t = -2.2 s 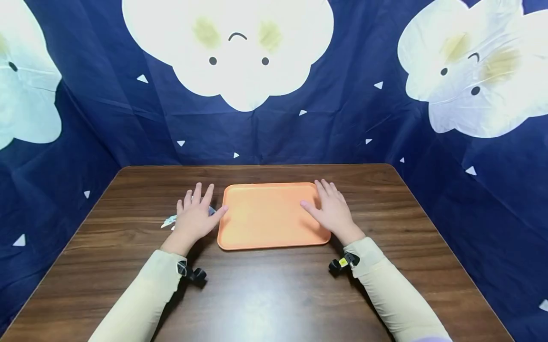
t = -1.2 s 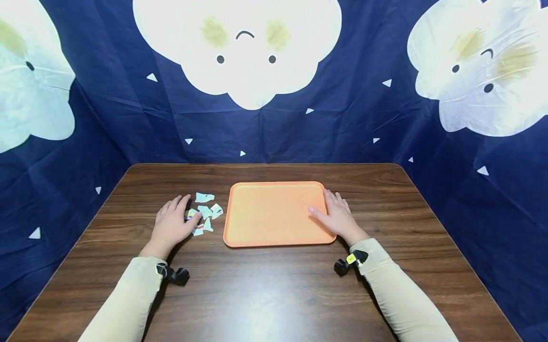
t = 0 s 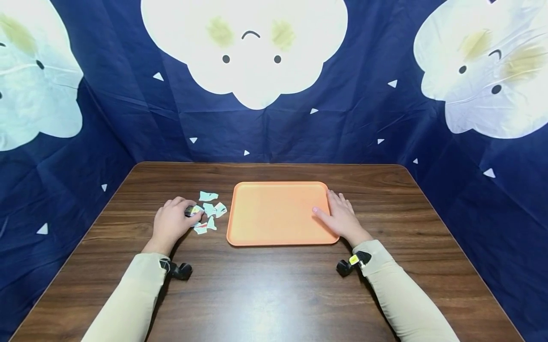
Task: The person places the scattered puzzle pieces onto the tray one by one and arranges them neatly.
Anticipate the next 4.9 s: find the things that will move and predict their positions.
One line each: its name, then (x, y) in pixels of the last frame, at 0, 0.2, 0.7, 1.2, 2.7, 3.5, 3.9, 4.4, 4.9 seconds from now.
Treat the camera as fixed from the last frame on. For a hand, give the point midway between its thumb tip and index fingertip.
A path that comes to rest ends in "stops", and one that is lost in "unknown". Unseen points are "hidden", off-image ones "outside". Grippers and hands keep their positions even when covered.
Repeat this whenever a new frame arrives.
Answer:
pale blue puzzle piece with yellow and pink print: (195, 210) (197, 208) (203, 201) (221, 197) (258, 196) (259, 199) stops
left hand: (189, 209) (190, 207) (198, 200) (217, 196) (255, 196) (255, 199) (243, 189) (214, 187) (196, 191)

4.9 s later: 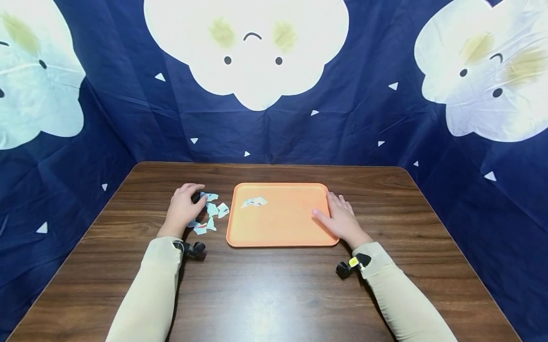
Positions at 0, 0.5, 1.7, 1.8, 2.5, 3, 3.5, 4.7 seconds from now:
long pale blue puzzle piece with dark dot: (209, 197) (209, 197) (208, 196) (208, 195) (215, 192) (227, 192) (237, 190) (265, 191)
left hand: (196, 191) (194, 195) (194, 199) (194, 198) (200, 196) (213, 196) (224, 194) (252, 194)

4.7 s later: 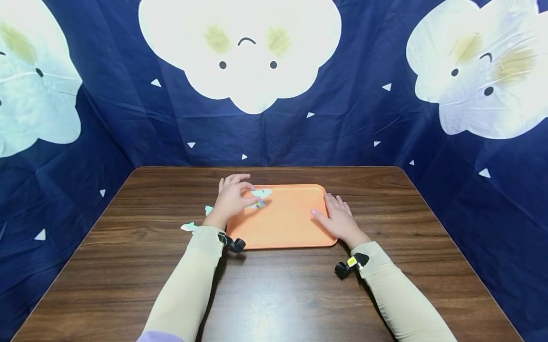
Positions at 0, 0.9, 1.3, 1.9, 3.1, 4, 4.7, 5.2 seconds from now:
long pale blue puzzle piece with dark dot: (262, 193) (275, 200) stops
left hand: (250, 197) (264, 203) (263, 205) (263, 206) (217, 198) (196, 206) (189, 207) (189, 210)

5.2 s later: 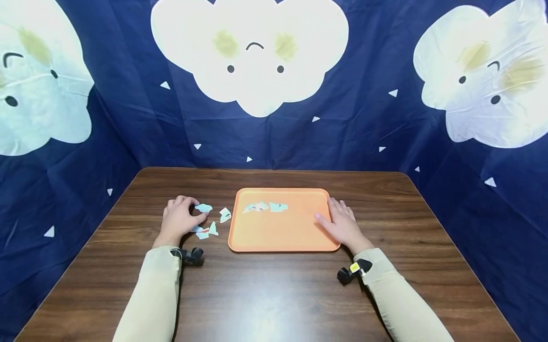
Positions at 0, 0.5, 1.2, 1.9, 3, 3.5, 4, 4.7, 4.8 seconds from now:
plain pale blue puzzle piece: (204, 208) (205, 208) (206, 210) (207, 208) (232, 206) (246, 205) (259, 206) (272, 203) (274, 203)
left hand: (193, 210) (197, 210) (197, 209) (197, 210) (225, 208) (238, 208) (253, 207) (265, 205) (267, 205)

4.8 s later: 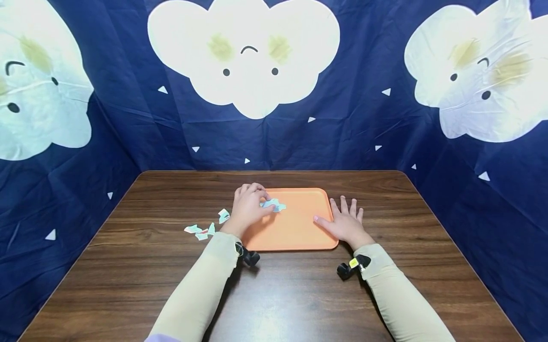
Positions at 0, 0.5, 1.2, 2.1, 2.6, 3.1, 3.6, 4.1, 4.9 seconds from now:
plain pale blue puzzle piece: (271, 202) (279, 202) (290, 203) (297, 208) stops
left hand: (265, 205) (272, 205) (284, 206) (291, 210) (291, 211) (285, 203) (264, 197) (236, 198) (221, 207)

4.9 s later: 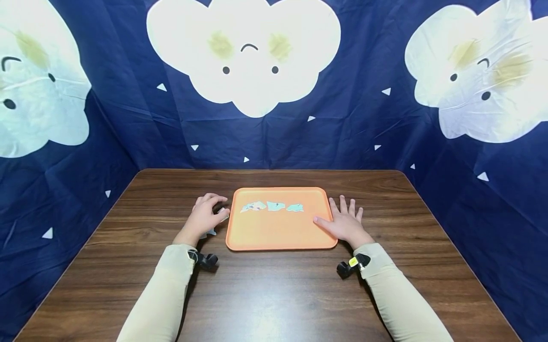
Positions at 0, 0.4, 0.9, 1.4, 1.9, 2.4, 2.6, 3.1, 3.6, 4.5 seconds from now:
squarish pale blue puzzle piece with dark stripe: (223, 214) (223, 214) (223, 213) (222, 208) (230, 206) (247, 205) (253, 204) (265, 203) (277, 200) (299, 202)
left hand: (220, 205) (217, 212) (214, 214) (211, 209) (221, 207) (238, 207) (244, 207) (256, 205) (268, 201) (291, 202)

